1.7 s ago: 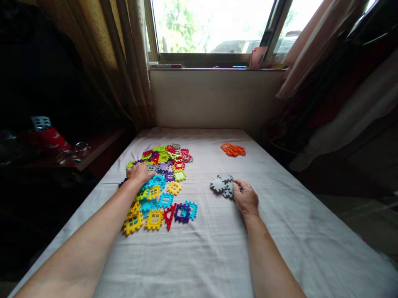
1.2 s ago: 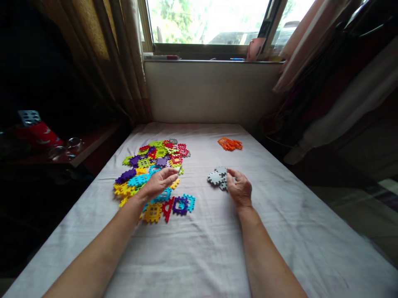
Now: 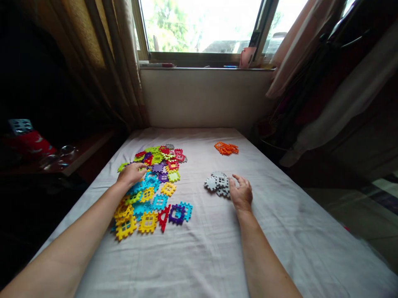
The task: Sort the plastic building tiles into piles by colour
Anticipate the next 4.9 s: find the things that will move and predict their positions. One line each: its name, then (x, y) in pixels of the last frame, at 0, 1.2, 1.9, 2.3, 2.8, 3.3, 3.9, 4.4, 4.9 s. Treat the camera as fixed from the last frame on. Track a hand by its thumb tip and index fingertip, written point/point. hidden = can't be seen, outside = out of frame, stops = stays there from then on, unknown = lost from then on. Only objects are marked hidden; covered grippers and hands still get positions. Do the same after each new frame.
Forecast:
grey plastic tile: (147, 169) (181, 179) (219, 179) stops
grey plastic tile: (183, 159) (183, 159) (183, 159) (183, 159) (183, 159) (185, 156) (207, 174) hidden hidden
grey plastic tile: (170, 147) (170, 147) (170, 147) (170, 147) (170, 147) (170, 147) (170, 147) (170, 146) (184, 148)
left hand: (145, 170)/(145, 167) (177, 184)/(174, 187) (179, 174)/(180, 174) (183, 167)/(181, 158) (169, 159)/(164, 162) (184, 159)/(181, 160) (204, 172)/(203, 174) (169, 149)/(169, 147) (182, 147)/(181, 149)
right hand: (230, 178)/(230, 175) (220, 178)/(218, 174) (225, 176)/(227, 171) (232, 177)/(229, 173) (236, 176)/(233, 174) stops

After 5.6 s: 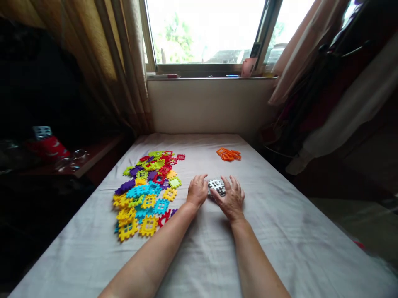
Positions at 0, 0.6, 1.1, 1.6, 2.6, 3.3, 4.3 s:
pile of grey tiles: (216, 188) (210, 177) (203, 159) (204, 154) (206, 156) stops
heap of mixed-colour tiles: (148, 190) (148, 190) (148, 190) (148, 190) (149, 194) (151, 200) (155, 196)
left hand: (206, 181)/(210, 176) (118, 179)/(117, 172) unknown
right hand: (213, 187)/(221, 177) (206, 183)/(210, 173) (200, 162)/(204, 155) (193, 154)/(197, 147) (155, 178)/(155, 174) (148, 173)/(151, 170) (203, 201)/(201, 196)

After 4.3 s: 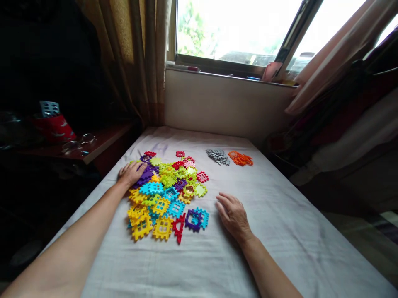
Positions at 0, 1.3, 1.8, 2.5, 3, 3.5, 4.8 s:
heap of mixed-colour tiles: (167, 192) (172, 181) (170, 176) (172, 182) (168, 180) (167, 186) (165, 184)
left hand: (146, 164)/(144, 165) (163, 173)/(161, 163) (161, 209)/(162, 185) (162, 153)/(156, 149) (172, 154)/(170, 150) (162, 152)/(158, 149) (163, 210)/(165, 188)
right hand: (219, 203)/(215, 197) (186, 167)/(188, 161) (190, 176)/(194, 170) (188, 155)/(192, 154) (170, 153)/(167, 153) (177, 151)/(182, 148) (177, 206)/(177, 186)

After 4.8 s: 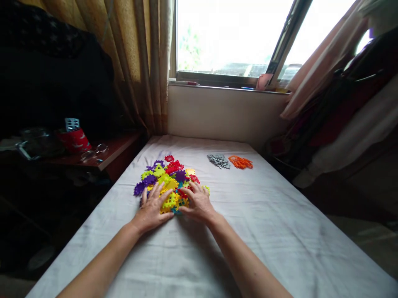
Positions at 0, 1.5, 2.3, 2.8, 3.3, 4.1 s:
light blue frame tile: hidden (205, 238) (247, 212) (251, 219) stops
left hand: (170, 211)/(171, 191) (158, 211)/(162, 205) stops
right hand: (182, 207)/(182, 189) (197, 212)/(194, 208) (235, 197)/(236, 191) (204, 207)/(200, 202) (208, 205)/(208, 194) (213, 202)/(214, 193)

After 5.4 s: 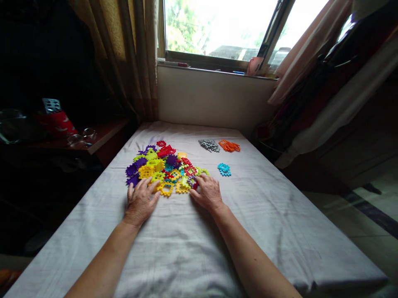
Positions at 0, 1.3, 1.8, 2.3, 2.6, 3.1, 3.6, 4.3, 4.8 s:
solid light blue tile: hidden (186, 173) (232, 171) (232, 173) (232, 173) (232, 173) (232, 173) hidden hidden
light blue plastic tile: hidden hidden hidden hidden hidden (170, 175) (175, 175) (219, 164) (225, 169)
left hand: (157, 192)/(159, 182) (160, 196)/(162, 195) (160, 196)/(161, 195) (162, 198)/(164, 195) (163, 199)/(167, 195) (159, 193)/(163, 191) stops
right hand: (191, 189)/(193, 179) (194, 172)/(190, 174) (240, 168)/(237, 168) (194, 188)/(194, 181) (181, 184)/(182, 177) (177, 175)/(177, 176) (176, 178)/(177, 175) (223, 167)/(222, 165) (226, 175)/(222, 173)

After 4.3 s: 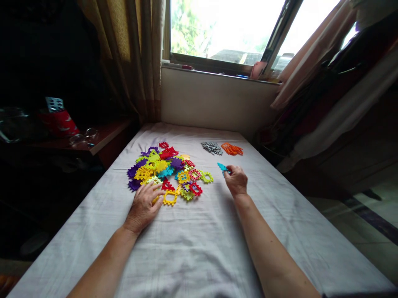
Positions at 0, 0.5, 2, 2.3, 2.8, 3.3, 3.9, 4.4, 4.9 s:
light blue frame tile: hidden hidden (211, 167) (229, 171) (234, 168) (236, 170) (236, 170) hidden hidden
light blue window tile: hidden hidden (166, 174) (166, 174) (166, 174) (167, 173) (204, 166) (234, 171) (233, 172)
left hand: (162, 197)/(165, 194) (162, 197)/(165, 194) (170, 209)/(171, 196) (170, 209)/(171, 195) (171, 210)/(171, 195) (158, 192)/(159, 186) (155, 192)/(157, 186) (155, 192)/(157, 187) (148, 189)/(153, 184)
right hand: (227, 171)/(226, 169) (230, 179)/(225, 177) (215, 168)/(214, 167) (239, 175)/(237, 172) (229, 171)/(231, 166) (171, 172)/(172, 168) (210, 167)/(207, 165) (241, 175)/(235, 171) (172, 175)/(174, 174)

